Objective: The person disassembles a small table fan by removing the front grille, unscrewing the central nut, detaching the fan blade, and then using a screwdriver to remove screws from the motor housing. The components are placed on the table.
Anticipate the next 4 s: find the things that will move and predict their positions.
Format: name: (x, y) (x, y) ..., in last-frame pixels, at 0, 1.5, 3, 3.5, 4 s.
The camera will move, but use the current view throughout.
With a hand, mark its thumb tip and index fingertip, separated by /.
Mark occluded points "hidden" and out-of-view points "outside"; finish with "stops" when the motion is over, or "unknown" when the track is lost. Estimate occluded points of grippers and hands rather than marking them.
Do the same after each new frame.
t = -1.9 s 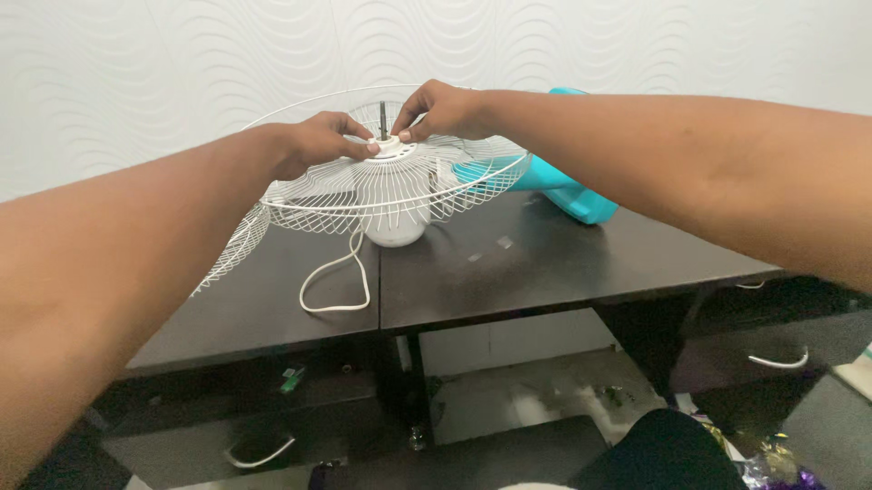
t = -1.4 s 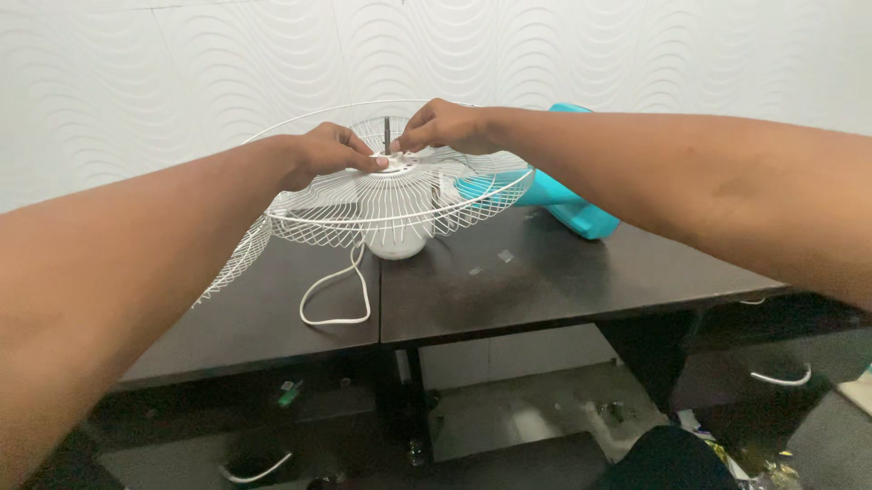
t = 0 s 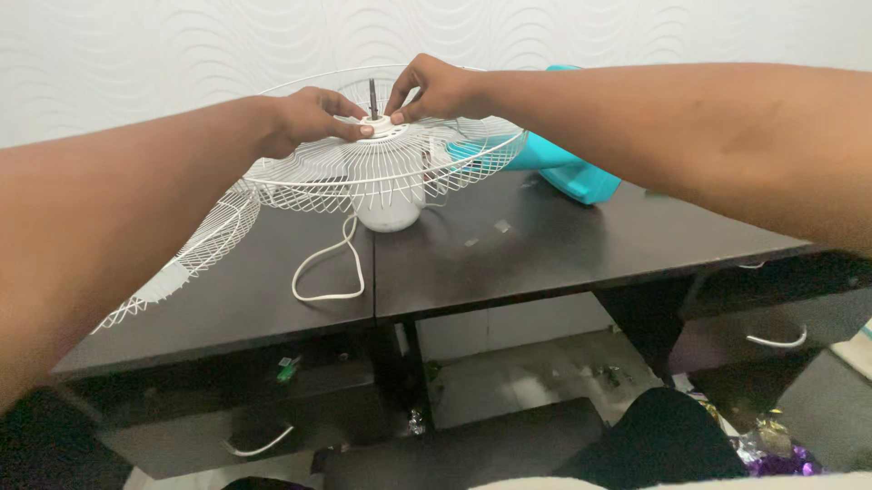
right hand: (396, 125)/(391, 118) (400, 127)/(395, 120) (397, 130)/(385, 118) (400, 124)/(397, 121) (385, 140)/(394, 129)

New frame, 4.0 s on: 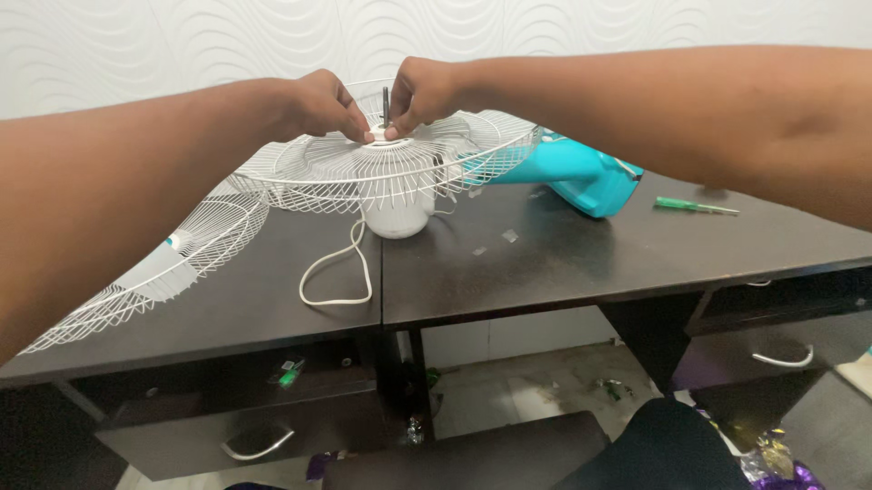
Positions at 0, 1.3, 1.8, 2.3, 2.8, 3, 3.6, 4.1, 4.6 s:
left hand: (364, 141)/(360, 136) (379, 139)/(371, 123) (380, 140)/(365, 130) (381, 142)/(365, 130) (383, 143)/(367, 127) (384, 143)/(366, 129) (384, 143)/(369, 122) stops
right hand: (392, 140)/(401, 128) (404, 133)/(396, 123) (398, 121)/(395, 122) stops

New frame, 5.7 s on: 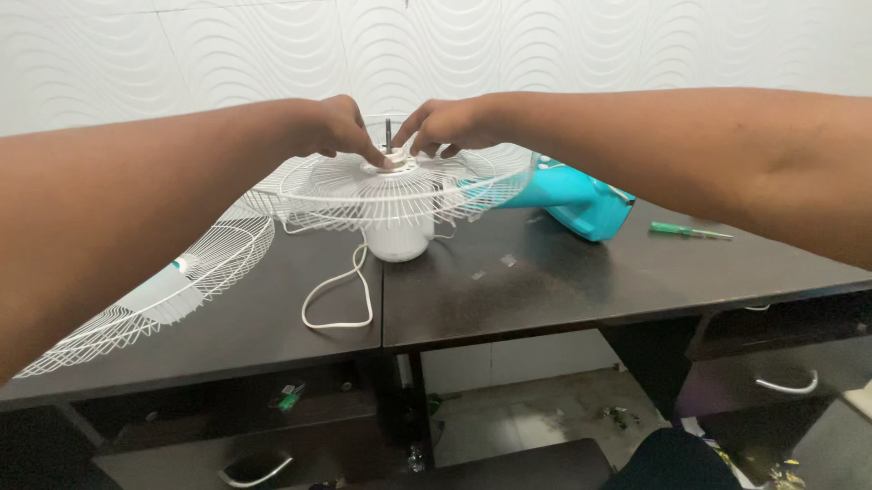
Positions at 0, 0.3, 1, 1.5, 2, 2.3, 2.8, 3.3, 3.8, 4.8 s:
white plastic ring nut: (394, 155) (396, 155) (391, 151) (390, 151) (387, 152) (389, 148) (391, 150) (379, 93) (345, 95) (726, 140)
left hand: (384, 167)/(360, 148) (397, 172)/(376, 149) (391, 172)/(362, 155) (393, 174)/(365, 163) (391, 173)/(367, 157) (392, 170)/(367, 155) (387, 165)/(369, 153) (375, 114)/(364, 89) (343, 122)/(333, 96) (661, 135)/(657, 101)
right hand: (420, 152)/(401, 148) (422, 150)/(406, 151) (417, 144)/(404, 137) (416, 153)/(403, 147) (414, 156)/(399, 155) (409, 161)/(393, 147) (399, 163)/(399, 137) (384, 108)/(379, 99) (350, 92)/(350, 96) (720, 136)/(727, 131)

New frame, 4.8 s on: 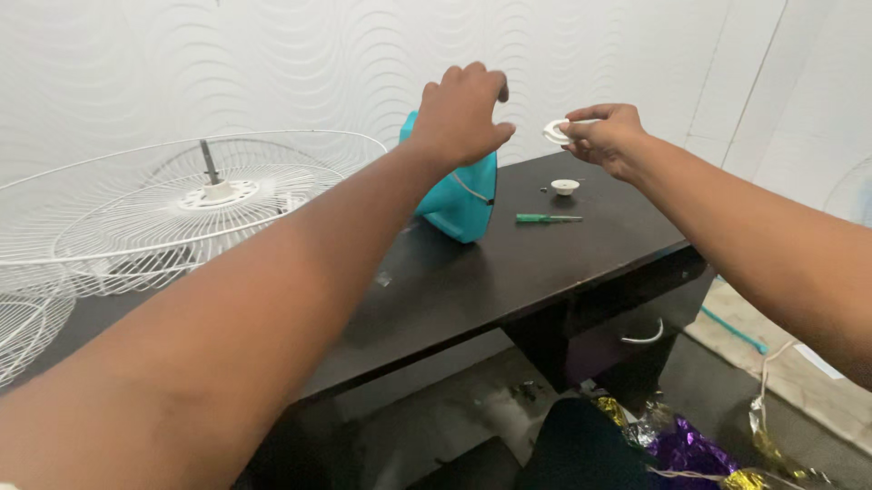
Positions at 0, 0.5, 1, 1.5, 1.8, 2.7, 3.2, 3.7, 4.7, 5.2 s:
white plastic ring nut: (559, 132) (591, 183) (584, 189) (567, 206) stops
white wire grille with open hub: (218, 200) (218, 200) (218, 200) (218, 200) (218, 200) (223, 177) (194, 148) outside outside outside
left hand: (508, 131)/(499, 99) (482, 172)/(481, 140) (442, 140)/(427, 107) (167, 123)/(140, 110) (46, 162)/(6, 145) (14, 185)/(56, 200) outside/(5, 184) outside outside outside
right hand: (561, 128)/(567, 123) (594, 180)/(599, 175) (583, 174)/(602, 177) (412, 53)/(417, 48) (369, 119)/(388, 112) (364, 118)/(377, 126) (353, 73)/(362, 87) outside/(239, 41) outside/(61, 362) (23, 380)/(45, 333)

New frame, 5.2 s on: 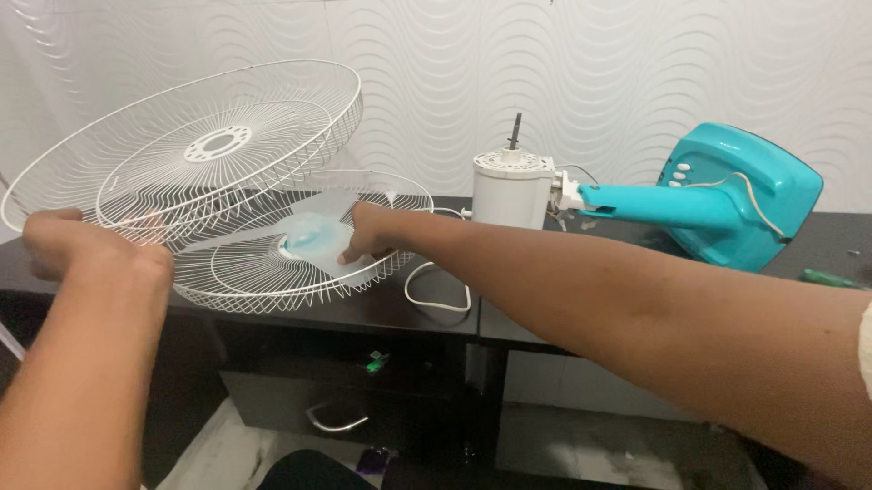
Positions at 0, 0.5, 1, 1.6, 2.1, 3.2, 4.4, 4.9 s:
white wire grille with open hub: (218, 144) (103, 106) (246, 144) (302, 214) (294, 223) (319, 216) stops
translucent fan blade: (312, 237) (321, 154) (449, 4) (322, 186) (315, 218) (325, 214) stops
left hand: (79, 227)/(78, 235) (97, 231)/(88, 240) (141, 218)/(120, 230) (190, 223)/(128, 223) (242, 233)/(203, 198) (540, 211)/(480, 153) (536, 218)/(494, 154) (536, 219)/(499, 155)
right hand: (342, 261)/(356, 236) (374, 150)/(378, 164) outside/(479, 17) (380, 172)/(383, 183) (340, 223)/(358, 218) (587, 230)/(608, 196) (577, 244)/(586, 187) (717, 250)/(728, 229)

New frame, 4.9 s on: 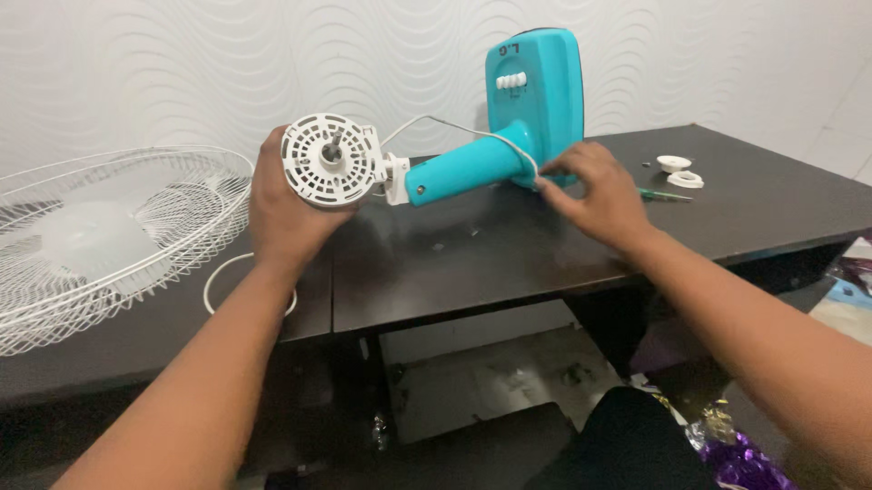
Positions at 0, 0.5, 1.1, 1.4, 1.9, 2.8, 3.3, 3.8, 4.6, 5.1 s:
teal fan body with white motor: (456, 170) (480, 166) (462, 172) (423, 199) (389, 209) (413, 210) (464, 184) (443, 190) (449, 177) (445, 163)
green-handled screwdriver: (662, 196) (635, 201) (552, 84) (407, 149) (377, 137) (391, 134) (354, 141) (333, 194) (342, 182) (349, 181)
right hand: (543, 192)/(548, 170) (635, 207)/(640, 195) (537, 98)/(556, 89) (405, 156)/(417, 140) (384, 133)/(379, 131) (389, 133)/(379, 124) (340, 130)/(343, 129) (336, 187)/(337, 171) (337, 165)/(331, 176) (338, 166)/(330, 176)

